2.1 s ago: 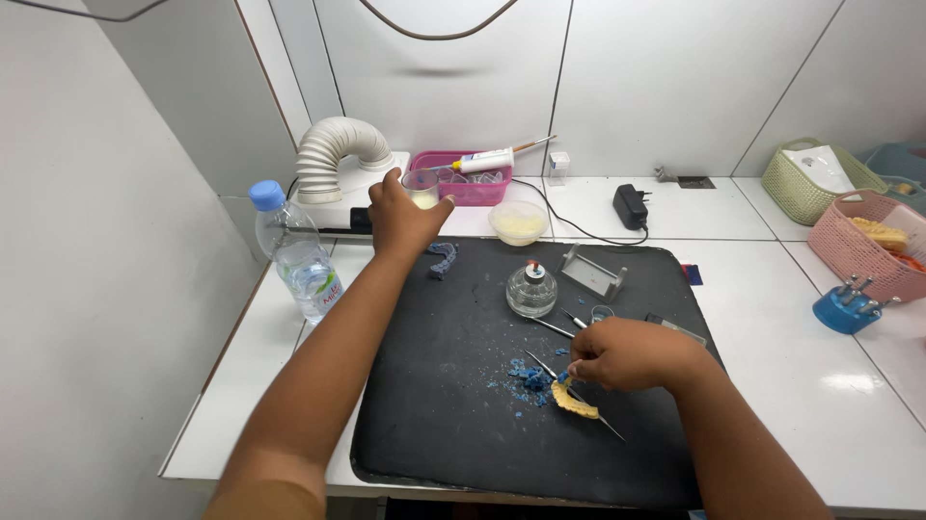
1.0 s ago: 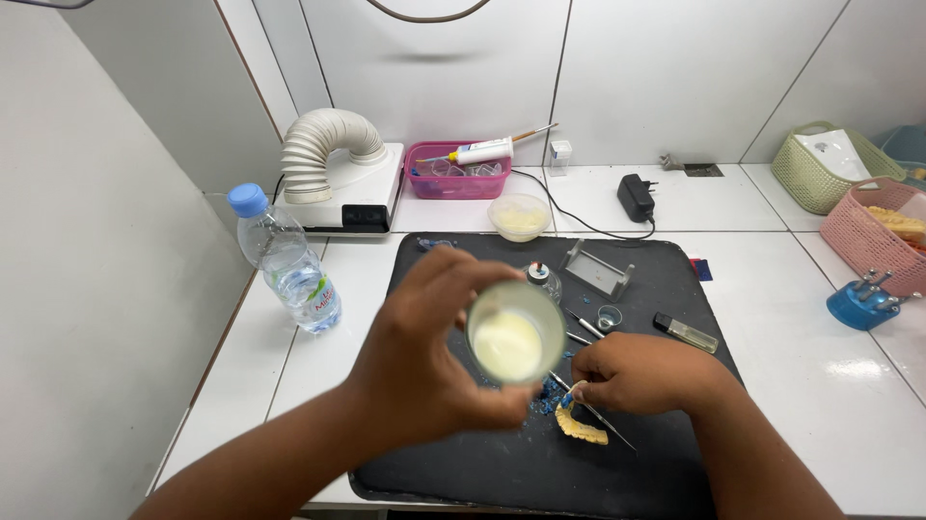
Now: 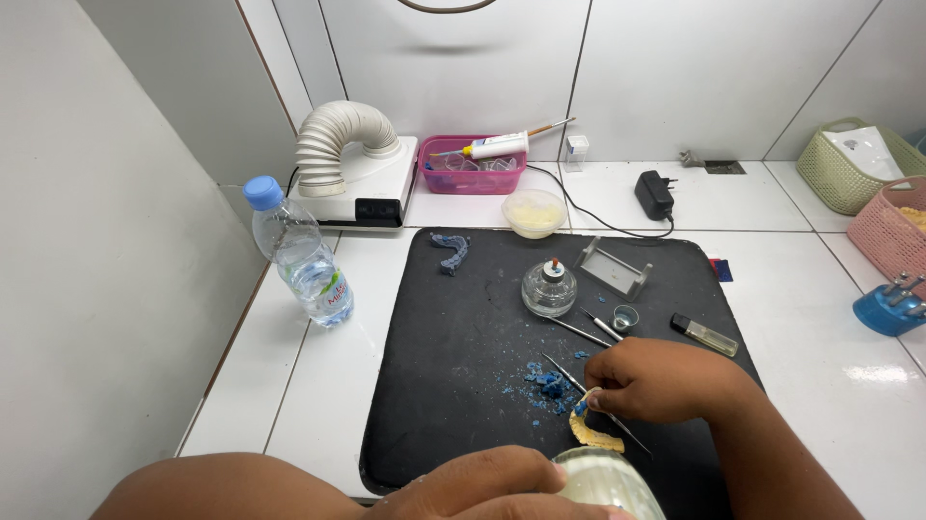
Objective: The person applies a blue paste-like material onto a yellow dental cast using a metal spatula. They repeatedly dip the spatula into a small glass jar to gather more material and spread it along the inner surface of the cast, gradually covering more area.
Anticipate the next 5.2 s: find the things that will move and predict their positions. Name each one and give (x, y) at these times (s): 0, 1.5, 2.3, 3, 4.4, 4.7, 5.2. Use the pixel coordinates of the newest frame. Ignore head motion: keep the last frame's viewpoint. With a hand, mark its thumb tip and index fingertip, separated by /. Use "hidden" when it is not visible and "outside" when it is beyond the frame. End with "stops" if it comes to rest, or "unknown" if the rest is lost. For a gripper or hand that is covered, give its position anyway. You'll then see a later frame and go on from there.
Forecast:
glass of milky drink: (602, 482) (445, 176) (439, 179) (441, 192) stops
yellow dental cast with blue wax: (582, 426) (582, 426) (580, 367) (539, 339) (491, 314) stops
double-ended metal spatula: (600, 406) (600, 406) (600, 406) (600, 406) (602, 404) (607, 392) (680, 276)
left hand: outside/(571, 485) (467, 187)/(428, 151) (459, 193)/(416, 167) (532, 332)/(562, 344) (475, 311)/(503, 310) stops
right hand: (586, 402)/(601, 406) (586, 403)/(601, 404) (594, 343)/(607, 360) (559, 323)/(553, 327) (589, 417)/(610, 402) (607, 398)/(618, 394) (672, 288)/(671, 275)

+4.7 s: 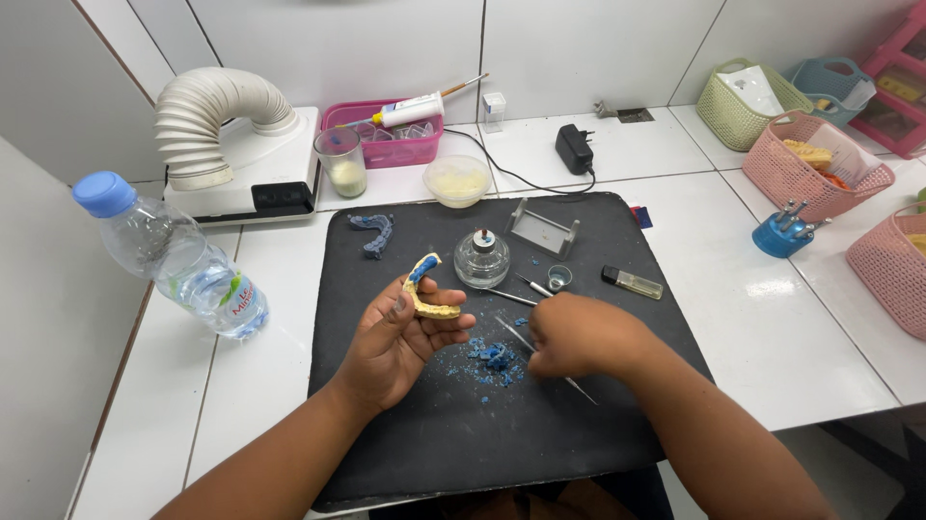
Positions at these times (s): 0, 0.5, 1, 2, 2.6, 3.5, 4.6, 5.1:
yellow dental cast with blue wax: (420, 292) (416, 290) (418, 294) (422, 297) (432, 299) (436, 304) (425, 291) (425, 298)
double-ended metal spatula: (547, 360) (607, 234) (610, 239) (613, 241) (569, 217) (556, 222) (557, 228) (528, 291)
left hand: (403, 291)/(432, 288) (396, 289)/(427, 287) (399, 294)/(430, 290) (403, 298)/(436, 293) (421, 307)/(450, 295) (434, 304)/(441, 304) (413, 293)/(443, 277) (414, 297)/(443, 282)
right hand: (548, 364)/(558, 358) (600, 245)/(599, 232) (602, 254)/(603, 233) (608, 248)/(602, 235) (552, 211)/(561, 212) (532, 218)/(537, 219) (530, 228)/(538, 223) (514, 323)/(519, 310)

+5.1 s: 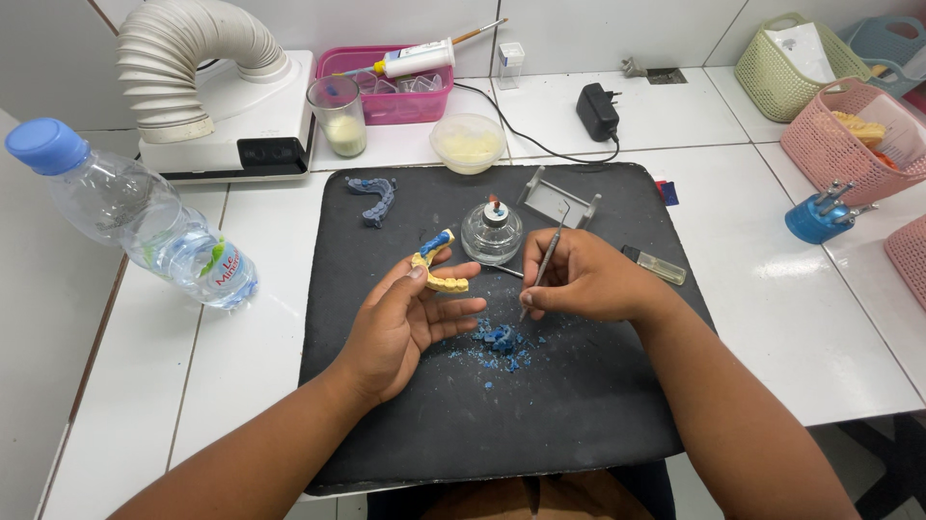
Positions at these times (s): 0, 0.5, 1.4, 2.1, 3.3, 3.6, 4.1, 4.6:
yellow dental cast with blue wax: (428, 267) (442, 277) (444, 282) (448, 288) (453, 282) (453, 284) (457, 289) (457, 303)
double-ended metal spatula: (544, 264) (537, 266) (538, 269) (538, 265) (584, 192) (582, 192) (589, 203) (587, 268)
left hand: (416, 267)/(449, 250) (435, 278)/(459, 264) (440, 283)/(460, 275) (446, 290)/(465, 282) (454, 294)/(465, 269) (452, 294)/(471, 270) (440, 283)/(479, 289) (433, 295)/(481, 285)
right hand: (526, 298)/(532, 284) (513, 298)/(523, 287) (512, 303)/(523, 292) (511, 303)/(521, 293) (553, 189)/(565, 185) (551, 188)/(563, 186) (557, 199)/(577, 190) (545, 271)/(570, 253)

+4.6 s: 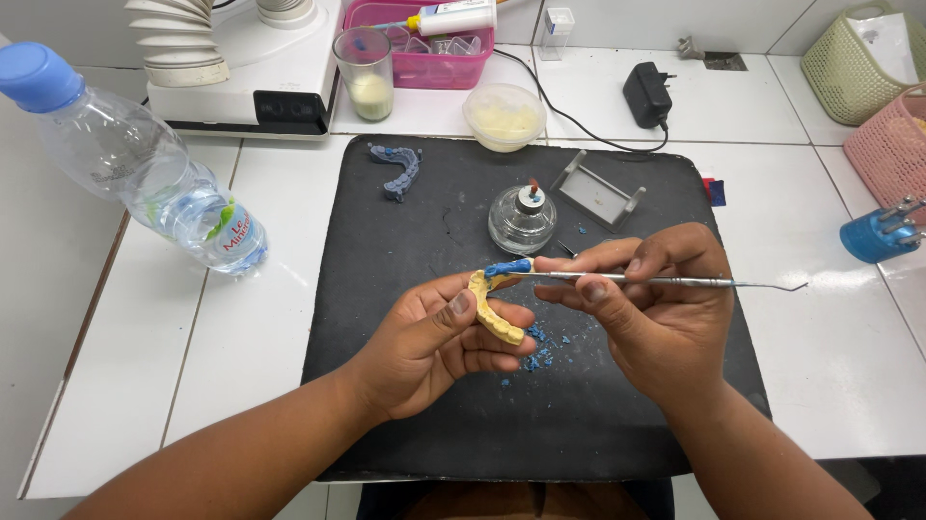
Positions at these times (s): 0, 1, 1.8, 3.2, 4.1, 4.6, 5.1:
yellow dental cast with blue wax: (489, 299) (488, 304) (489, 309) (502, 308) (500, 317) (510, 322) (468, 296)
double-ended metal spatula: (651, 280) (636, 298) (643, 297) (639, 198) (636, 194) (638, 193) (621, 260)
left hand: (466, 290)/(515, 280) (478, 304)/(516, 281) (475, 306)/(519, 281) (508, 338)/(508, 277) (491, 315)/(518, 290) (483, 303)/(529, 302) (443, 270)/(458, 312)
right hand: (599, 277)/(631, 261) (575, 298)/(609, 285) (584, 295)/(618, 284) (596, 188)/(623, 184) (594, 182)/(621, 181) (597, 182)/(623, 180) (590, 264)/(617, 245)

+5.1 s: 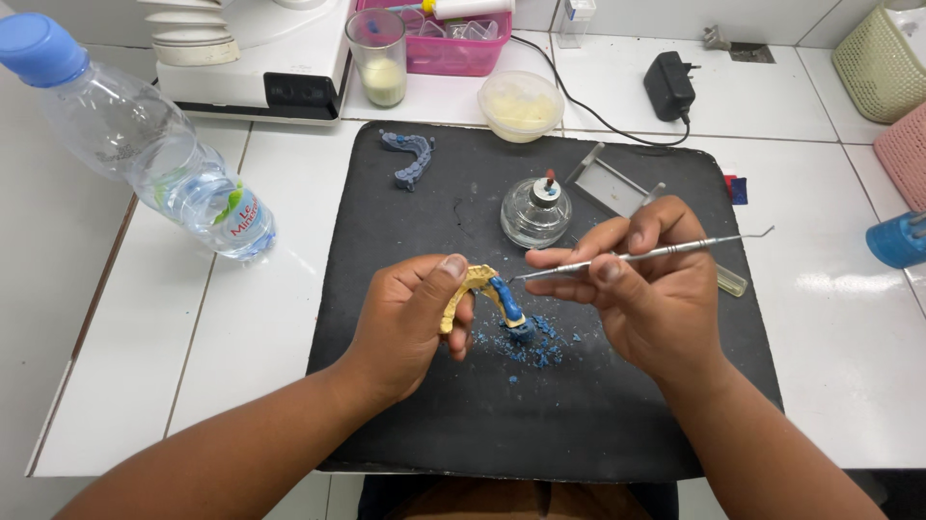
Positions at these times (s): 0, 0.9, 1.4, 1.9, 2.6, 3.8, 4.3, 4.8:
yellow dental cast with blue wax: (479, 289) (482, 306) (481, 307) (481, 309) (482, 309) (509, 277) (491, 257) (492, 286)
double-ended metal spatula: (641, 256) (655, 292) (654, 292) (655, 292) (657, 293) (618, 309) (622, 323) (694, 194)
left hand: (454, 261)/(468, 305) (467, 274)/(486, 313) (465, 276)/(486, 314) (467, 277)/(487, 315) (467, 276)/(487, 316) (518, 362)/(493, 253) (507, 316)/(489, 239) (508, 341)/(480, 257)
right hand: (608, 259)/(637, 241) (589, 298)/(629, 284) (587, 300)/(627, 286) (587, 298)/(628, 284) (591, 300)/(630, 292) (535, 324)/(564, 306) (578, 305)/(559, 306) (659, 187)/(647, 174)

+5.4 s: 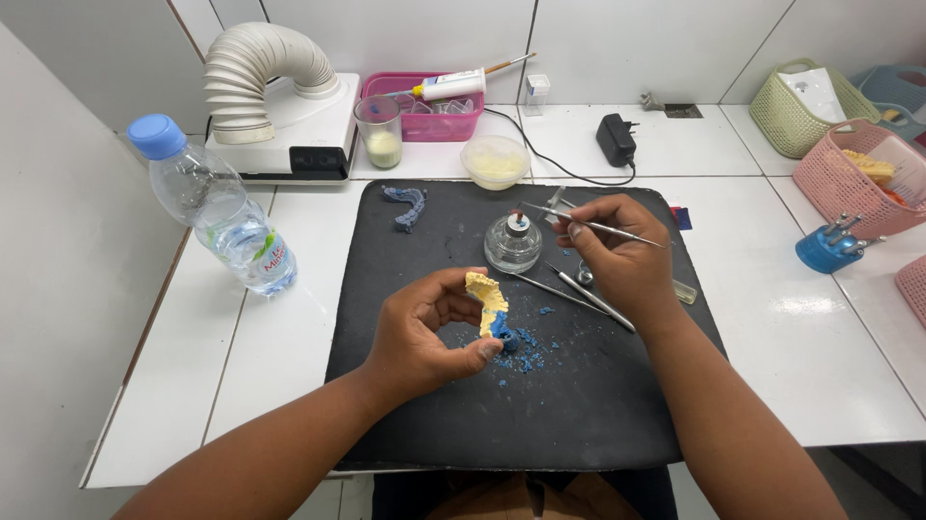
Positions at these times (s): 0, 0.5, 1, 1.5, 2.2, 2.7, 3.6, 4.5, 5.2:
double-ended metal spatula: (595, 224) (590, 228) (580, 231) (580, 230) (592, 227) (586, 233) (572, 292) (578, 282) (593, 225)
left hand: (499, 346)/(488, 274) (495, 336)/(472, 265) (496, 337)/(475, 266) (497, 338)/(476, 267) (497, 342)/(476, 267) (496, 340)/(476, 265) (495, 340)/(475, 266) (493, 338)/(473, 265) (489, 326)/(464, 252)
right hand: (574, 226)/(575, 217) (567, 230)/(568, 221) (558, 231)/(557, 223) (557, 232)/(557, 223) (563, 227)/(570, 222) (559, 227)/(567, 222) (557, 311)/(559, 307) (562, 305)/(564, 294) (569, 221)/(573, 216)

